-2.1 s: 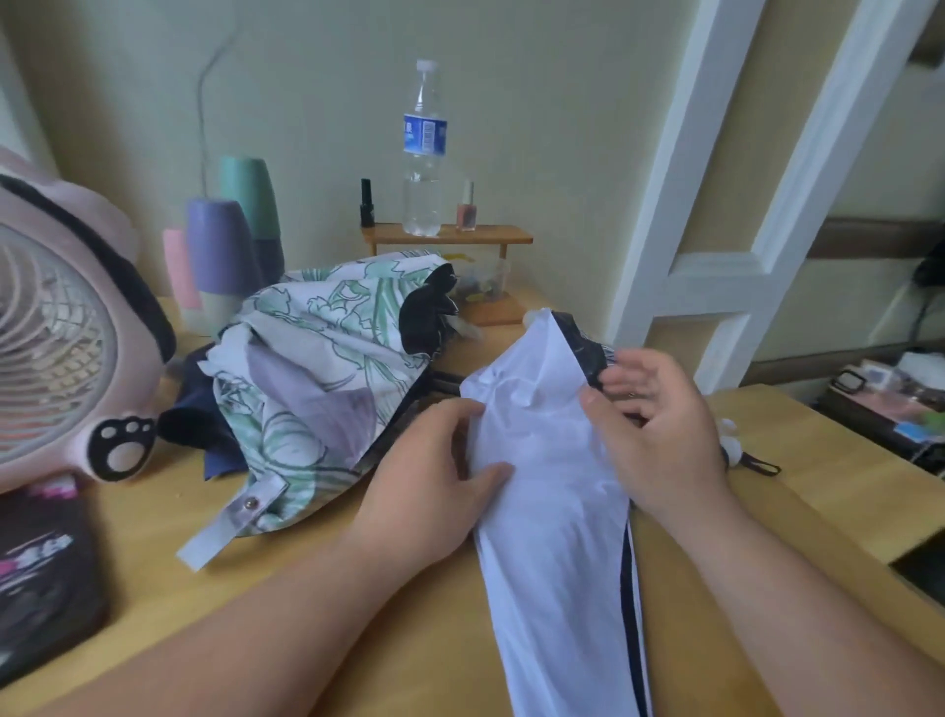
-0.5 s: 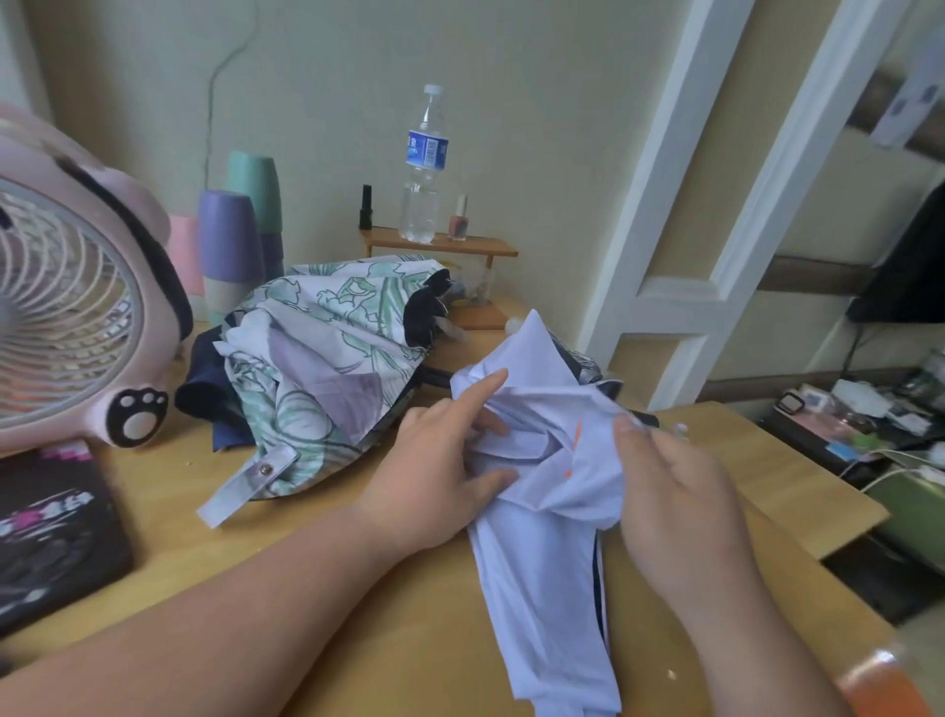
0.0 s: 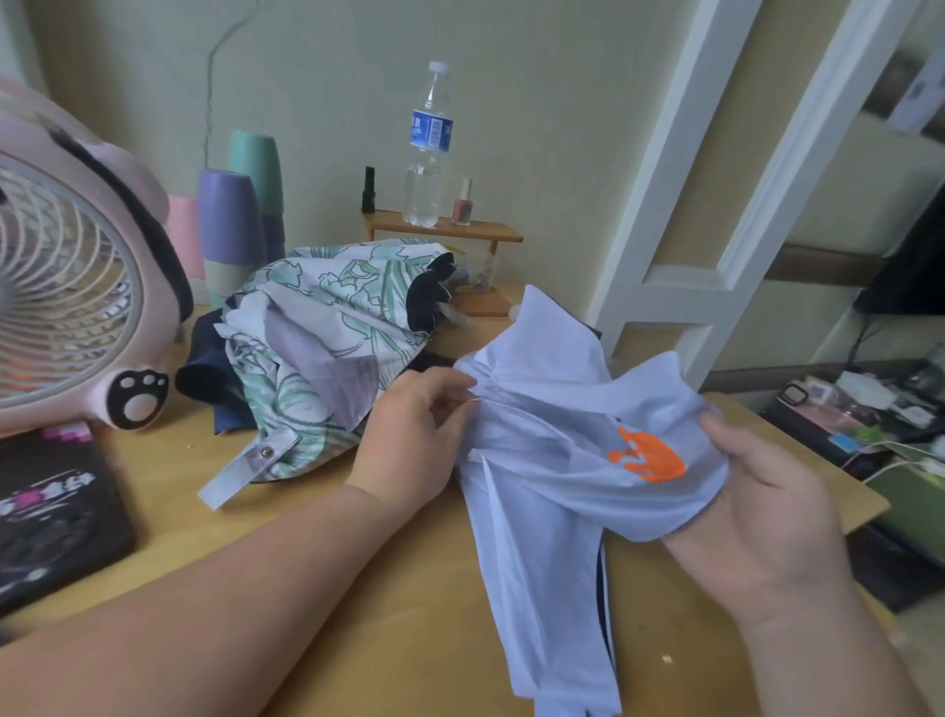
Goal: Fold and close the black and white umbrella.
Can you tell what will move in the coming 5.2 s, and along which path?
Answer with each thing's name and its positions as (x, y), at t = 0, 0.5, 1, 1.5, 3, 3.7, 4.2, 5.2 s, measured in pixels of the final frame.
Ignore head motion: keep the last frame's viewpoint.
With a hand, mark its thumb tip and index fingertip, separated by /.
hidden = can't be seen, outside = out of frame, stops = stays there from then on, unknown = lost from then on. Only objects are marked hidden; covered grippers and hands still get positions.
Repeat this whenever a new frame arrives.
white umbrella with black lining: (543, 466) (549, 476) (546, 467) (547, 463) (567, 482) (588, 488) (584, 493) (563, 498)
left hand: (469, 404)/(476, 385) (488, 484)/(498, 459) (472, 468)/(483, 467) (476, 447)/(483, 457) (527, 419)/(547, 421) (561, 593)/(565, 493) (590, 611)/(570, 565) (535, 612)/(492, 583)
right hand: (704, 421)/(646, 386) (641, 426)/(615, 423) (686, 422)/(619, 394) (635, 514)/(599, 501) (586, 623)/(620, 584) (607, 605)/(633, 516) (653, 597)/(655, 526) (599, 612)/(625, 548)

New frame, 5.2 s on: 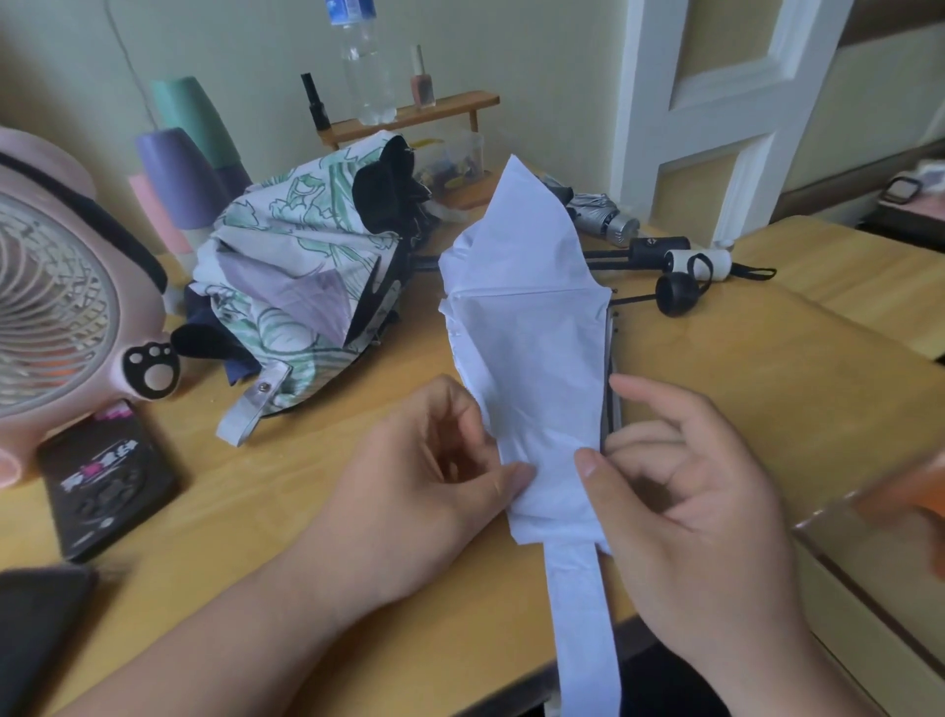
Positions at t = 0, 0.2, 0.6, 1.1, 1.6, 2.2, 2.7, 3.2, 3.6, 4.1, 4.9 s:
white umbrella with black lining: (532, 352) (530, 352) (531, 352) (538, 350) (548, 339) (539, 327) (535, 322) (531, 313) (520, 303) stops
left hand: (528, 470)/(474, 451) (526, 483)/(520, 450) (531, 503)/(530, 474) (544, 490)/(555, 427) (542, 352)/(512, 263) (559, 409)/(519, 342) (567, 413)/(529, 374) (579, 410)/(543, 312) (574, 419)/(543, 313) (565, 410)/(537, 364) (561, 413)/(545, 335)
right hand: (585, 456)/(605, 386) (577, 468)/(603, 400) (576, 515)/(563, 472) (562, 491)/(562, 458) (597, 185)/(584, 192) (533, 175)/(540, 166) (440, 136)/(473, 143) (571, 156)/(571, 165) outside/(511, 52) (571, 59)/(510, 115) (591, 46)/(510, 104)

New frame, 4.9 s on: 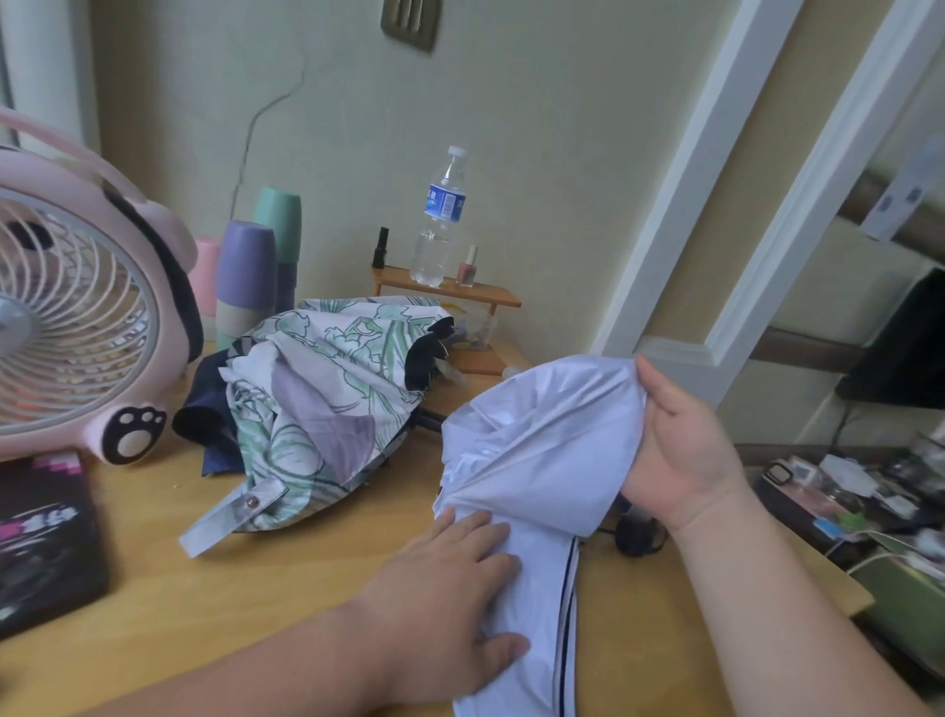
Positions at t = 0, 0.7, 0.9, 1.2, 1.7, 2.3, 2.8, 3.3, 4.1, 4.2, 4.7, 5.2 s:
white umbrella with black lining: (524, 514) (546, 548) (553, 568) (571, 581) (553, 571) (547, 567) (539, 563) (538, 565) (548, 562) (542, 567) (540, 561) (529, 559)
left hand: (533, 634)/(529, 543) (524, 530)/(526, 510) (573, 589)/(567, 529) (599, 599)/(561, 591) (557, 515)/(526, 532) (530, 560)/(542, 537) (514, 585)/(532, 475) (537, 639)/(563, 591) (563, 609)/(554, 490) (554, 630)/(555, 492) (562, 652)/(572, 546) outside/(562, 591)
right hand: (631, 358)/(563, 362) (637, 550)/(649, 483) (611, 585)/(637, 537) (631, 585)/(659, 541) (580, 600)/(605, 518) (560, 653)/(581, 629) (543, 688)/(572, 662) (527, 715)/(542, 680) (552, 711)/(552, 669) (550, 711)/(553, 679) outside/(539, 697) outside

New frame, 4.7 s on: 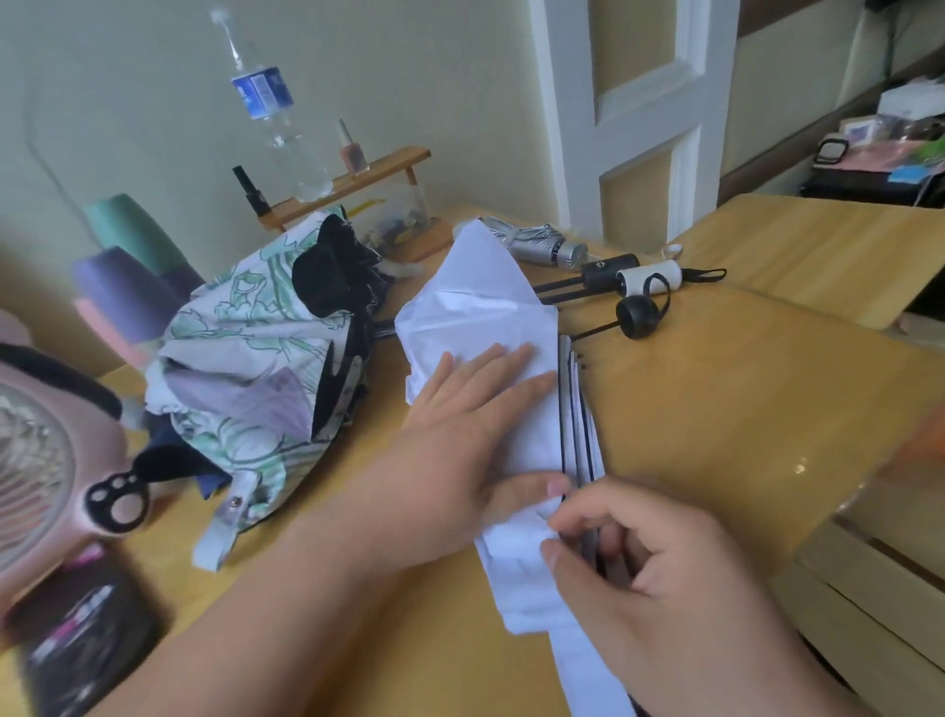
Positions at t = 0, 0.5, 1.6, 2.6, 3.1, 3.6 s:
white umbrella with black lining: (502, 407) (494, 410) (491, 422) stops
left hand: (565, 477)/(550, 368) (575, 542)/(560, 416) (558, 543)/(566, 450) (509, 493)/(496, 519) (382, 393)/(394, 424) (541, 513)/(561, 467)
right hand: (548, 555)/(546, 534) (577, 559)/(588, 569) (572, 668)/(558, 585) outside/(558, 543) (593, 628)/(591, 500) (604, 617)/(595, 531)

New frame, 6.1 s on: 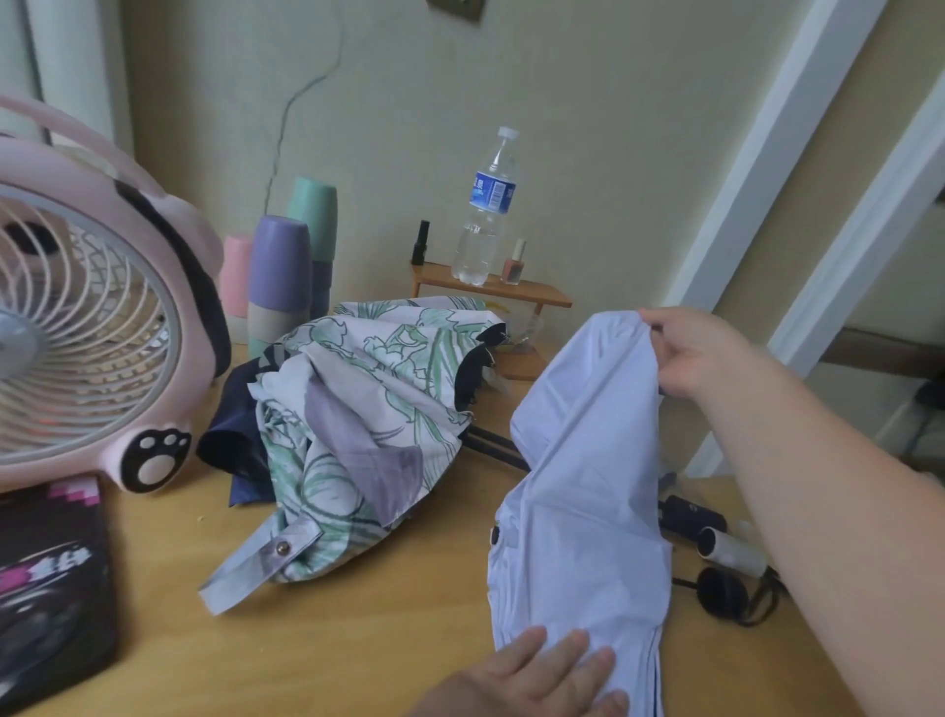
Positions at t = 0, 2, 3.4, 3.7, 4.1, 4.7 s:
white umbrella with black lining: (579, 569) (622, 576) (606, 669) (594, 633) (589, 636) (633, 694)
left hand: (556, 691)/(584, 645) (532, 663)/(578, 679) (553, 488)/(580, 487) (511, 531)/(567, 485) (496, 493)/(538, 471) (547, 540)/(527, 534)
right hand: (624, 326)/(606, 331) (772, 261)/(762, 214) (718, 631)/(729, 601) outside outside outside

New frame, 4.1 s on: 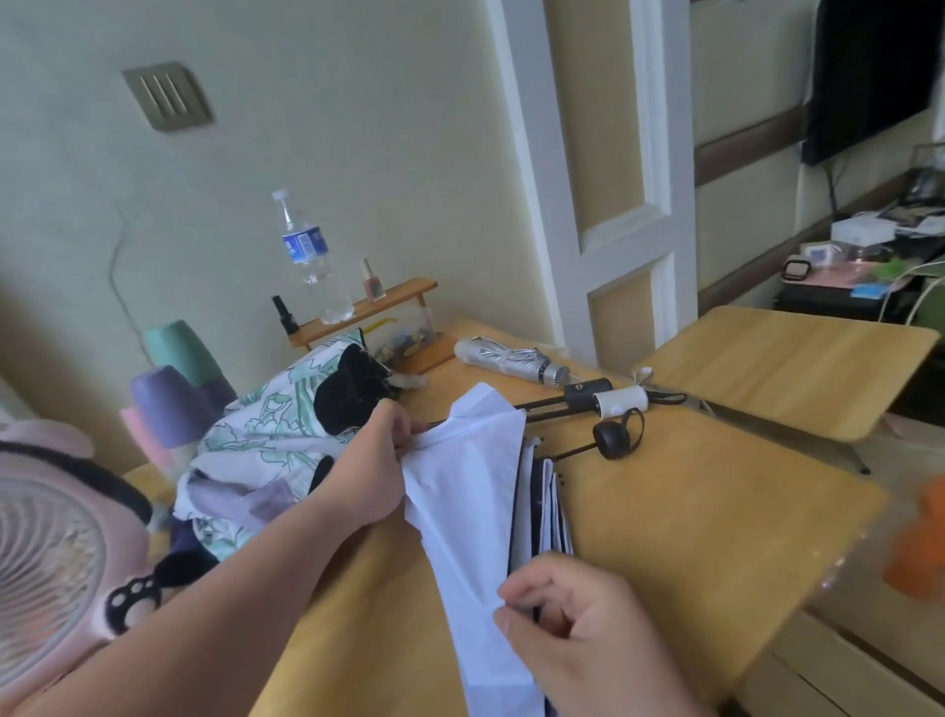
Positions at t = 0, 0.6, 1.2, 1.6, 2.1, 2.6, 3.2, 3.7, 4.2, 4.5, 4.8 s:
white umbrella with black lining: (480, 532) (480, 553) (471, 553) (480, 559) (463, 570) (480, 554) (486, 548) (489, 546) (505, 533) (502, 541) (504, 529)
left hand: (401, 474)/(411, 440) (411, 487)/(396, 492) (480, 556)/(444, 479) (447, 538)/(451, 503) (413, 569)/(464, 528) (480, 575)/(436, 558) (502, 602)/(465, 538) (480, 509)/(472, 447) (532, 580)/(497, 500) (545, 621)/(531, 549) (523, 605)/(538, 560)
right hand: (499, 622)/(499, 620) (484, 622)/(507, 586) (466, 549)/(457, 504) (513, 520)/(500, 473) (479, 591)/(501, 525) (516, 616)/(513, 597) (520, 622)/(511, 558) (522, 642)/(496, 653) (534, 631)/(528, 643) (522, 379)/(527, 398) (424, 446)/(455, 449)

